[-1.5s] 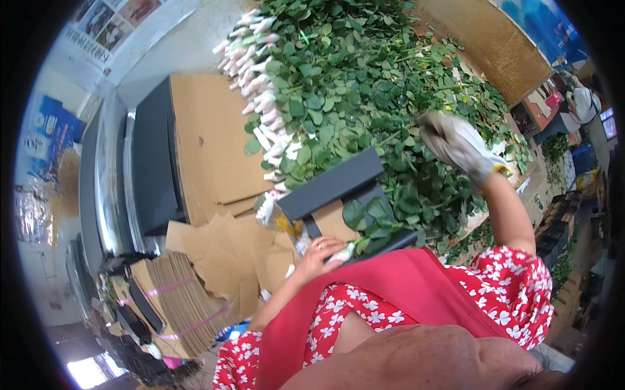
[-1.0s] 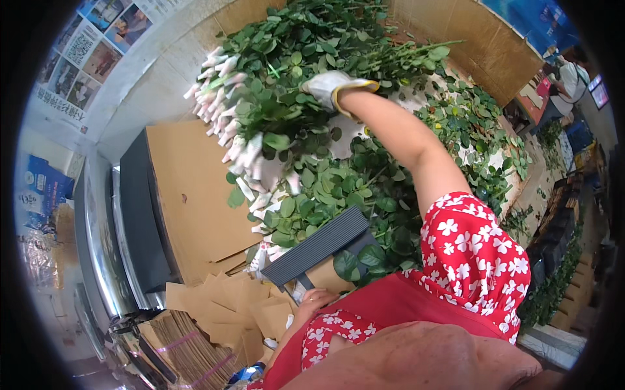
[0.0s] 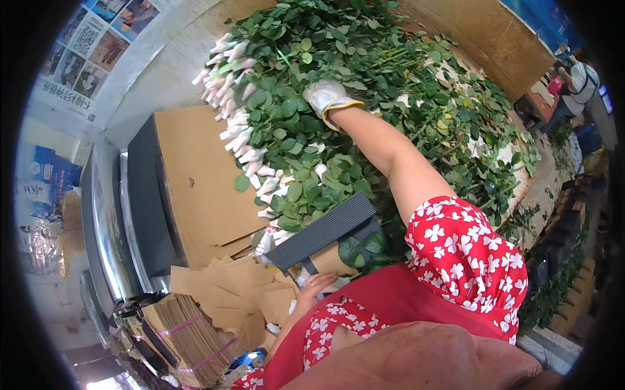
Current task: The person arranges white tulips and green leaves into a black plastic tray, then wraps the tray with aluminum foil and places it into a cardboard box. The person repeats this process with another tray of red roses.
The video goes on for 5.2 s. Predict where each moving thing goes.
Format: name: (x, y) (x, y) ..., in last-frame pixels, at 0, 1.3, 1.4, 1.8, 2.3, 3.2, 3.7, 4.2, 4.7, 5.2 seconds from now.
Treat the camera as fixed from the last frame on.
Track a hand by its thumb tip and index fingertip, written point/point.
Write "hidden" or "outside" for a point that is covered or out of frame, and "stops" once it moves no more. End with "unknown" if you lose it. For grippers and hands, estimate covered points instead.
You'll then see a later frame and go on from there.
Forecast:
bunch of sleeved leafy roses: (288, 115) (302, 137) (302, 137) hidden hidden hidden hidden hidden hidden hidden
bunch of pink roses: hidden hidden hidden (269, 115) (260, 91) (324, 38) (379, 7) (406, 2) (385, 18) (383, 74)
left hand: (334, 296)/(334, 278) (259, 162)/(253, 152) (260, 153)/(253, 141) (233, 143)/(229, 132) (218, 126)/(211, 121) (217, 136)/(213, 124) (246, 171)/(248, 160) (268, 154)/(260, 136) (243, 154)/(242, 158) (256, 178)/(255, 168)
right hand: (316, 99)/(313, 96) (322, 89)/(320, 74) (322, 99)/(316, 83) (306, 82)/(283, 68) (326, 143)/(323, 135) unknown

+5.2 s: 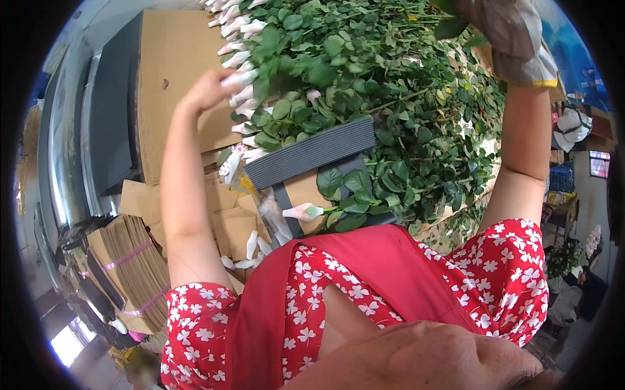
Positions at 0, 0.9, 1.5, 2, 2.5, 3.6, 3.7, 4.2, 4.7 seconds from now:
bunch of pink roses: (454, 21) hidden hidden (504, 20) (509, 21) (271, 46) (285, 125) (303, 148) (292, 181)
white foam net sleeve: hidden hidden hidden hidden hidden hidden (243, 141) (242, 188) (226, 267)
white foam net sleeve: hidden hidden hidden hidden hidden (271, 94) (297, 163) (319, 178) (301, 197)
left hand: (242, 88)/(242, 78) (244, 30)/(252, 17) (253, 95)/(244, 71) (260, 96)/(251, 90) (233, 59)/(234, 73) (237, 78)/(234, 46) (251, 140)/(261, 111) (218, 206)/(225, 186) (234, 271)/(219, 258)
right hand: outside (323, 97)/(288, 71) unknown

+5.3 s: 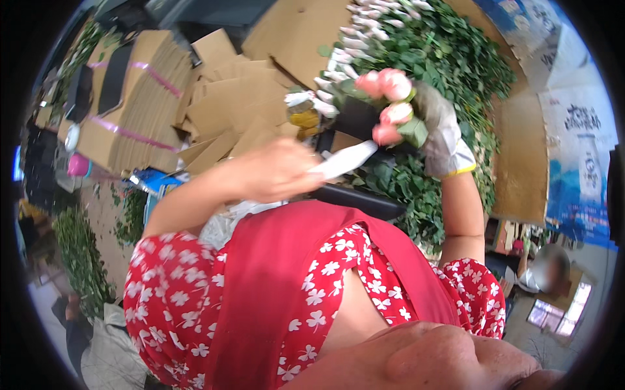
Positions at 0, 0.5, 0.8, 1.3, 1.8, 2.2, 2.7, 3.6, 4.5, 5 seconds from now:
bunch of pink roses: (393, 105) (416, 146) (359, 175) (359, 176) (356, 174) (348, 167) (349, 160) (346, 165) (341, 171) (345, 159)
left hand: (317, 186)/(297, 180) (328, 178)/(342, 167) (329, 181)/(328, 175) (330, 183)/(339, 149) (332, 191)/(338, 182) (333, 190)/(335, 173) (331, 178)/(341, 162) (334, 167)/(339, 147) (334, 169)/(344, 151) (301, 165)/(303, 151)
right hand: (405, 92)/(392, 77) (434, 156)/(436, 142) (361, 190)/(364, 180) (369, 188)/(372, 178) (363, 183)/(361, 166) (353, 175)/(352, 155) (363, 163)/(359, 148) (370, 155)/(372, 146) (366, 158)/(368, 152) (386, 174)/(383, 159)

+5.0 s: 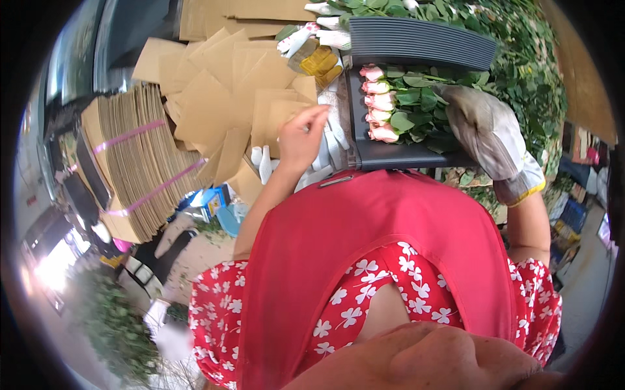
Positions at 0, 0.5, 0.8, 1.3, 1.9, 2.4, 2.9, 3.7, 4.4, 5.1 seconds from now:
bunch of pink roses: (389, 102) (382, 99) (381, 99) (382, 82) (383, 64) hidden hidden hidden hidden hidden
black corrugated sheet: hidden hidden hidden hidden (404, 171) (381, 114) (374, 111) (364, 106) (403, 115) (447, 130)
small brown cardboard piece: hidden hidden hidden hidden hidden hidden (187, 148) (407, 116) (392, 112) (400, 115)
left hand: (337, 119)/(332, 101) (382, 121)/(382, 93) (377, 119)/(379, 89) (381, 107)/(383, 85) (380, 95)/(386, 76) (372, 68)/(360, 53) (368, 62)/(369, 51) (362, 64)/(349, 66) (380, 145)/(399, 92) (380, 156)/(380, 152)
right hand: (450, 111)/(441, 91) (411, 123)/(414, 117) (399, 134)/(404, 127) (438, 138)/(433, 116) (445, 178)/(436, 165) (382, 121)/(364, 90) (186, 121)/(173, 106) (422, 98)/(425, 93) (417, 126)/(421, 119) (481, 38)/(479, 23)

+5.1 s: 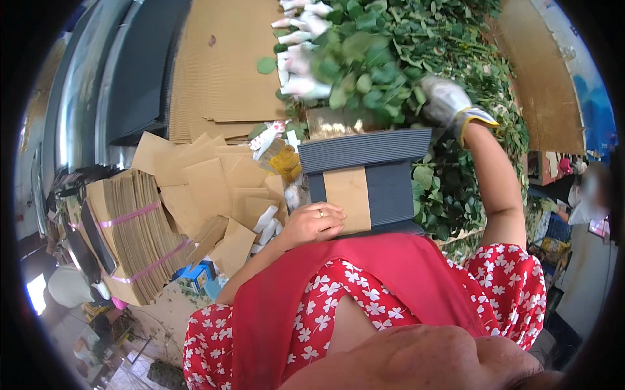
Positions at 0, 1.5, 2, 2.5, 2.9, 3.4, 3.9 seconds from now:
bunch of pink roses: (352, 73) (249, 111) (246, 120) (315, 153) (341, 129) (331, 140) (324, 142)
white foam net sleeve: hidden hidden hidden (303, 129) (250, 243) hidden hidden
white foam net sleeve: hidden hidden hidden (314, 146) (350, 135) (347, 151) (289, 243)
left hand: (340, 227)/(340, 224) (221, 101)/(237, 76) (221, 96)/(244, 84) (311, 135)/(300, 104) (257, 191)/(232, 175) (267, 213)/(246, 194) (289, 257)/(271, 249)
right hand: (426, 104)/(423, 89) (285, 116)/(274, 92) (303, 126)/(280, 96) (330, 138)/(313, 110) (331, 133)/(319, 114) (328, 140)/(317, 127) (319, 150)/(308, 137)

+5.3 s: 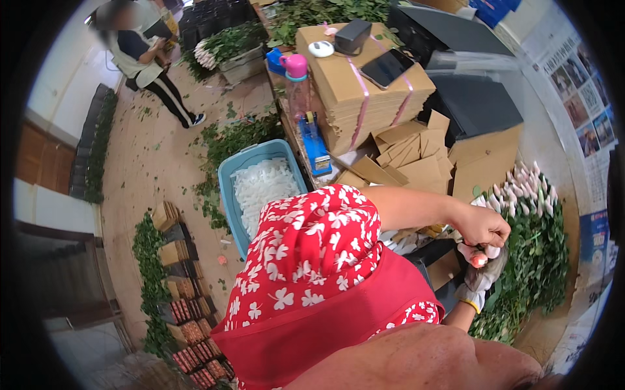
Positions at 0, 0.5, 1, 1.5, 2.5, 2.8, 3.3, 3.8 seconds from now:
bunch of pink roses: (478, 253) (501, 243) (546, 335) (486, 304) (440, 277) (441, 265) stops
left hand: (497, 245)/(492, 243) (486, 250)/(466, 248) (368, 233)/(359, 220) (415, 272)/(431, 272) (417, 268)/(422, 265) (420, 255)/(429, 253) (418, 272)/(425, 265) (415, 276)/(426, 276)
right hand: (486, 241)/(490, 239) (504, 241)/(504, 236) (549, 353)/(552, 352) (488, 313)/(509, 310) (436, 334)/(444, 329) (427, 334)/(435, 329) (443, 288)/(449, 283) (455, 289)/(457, 290)

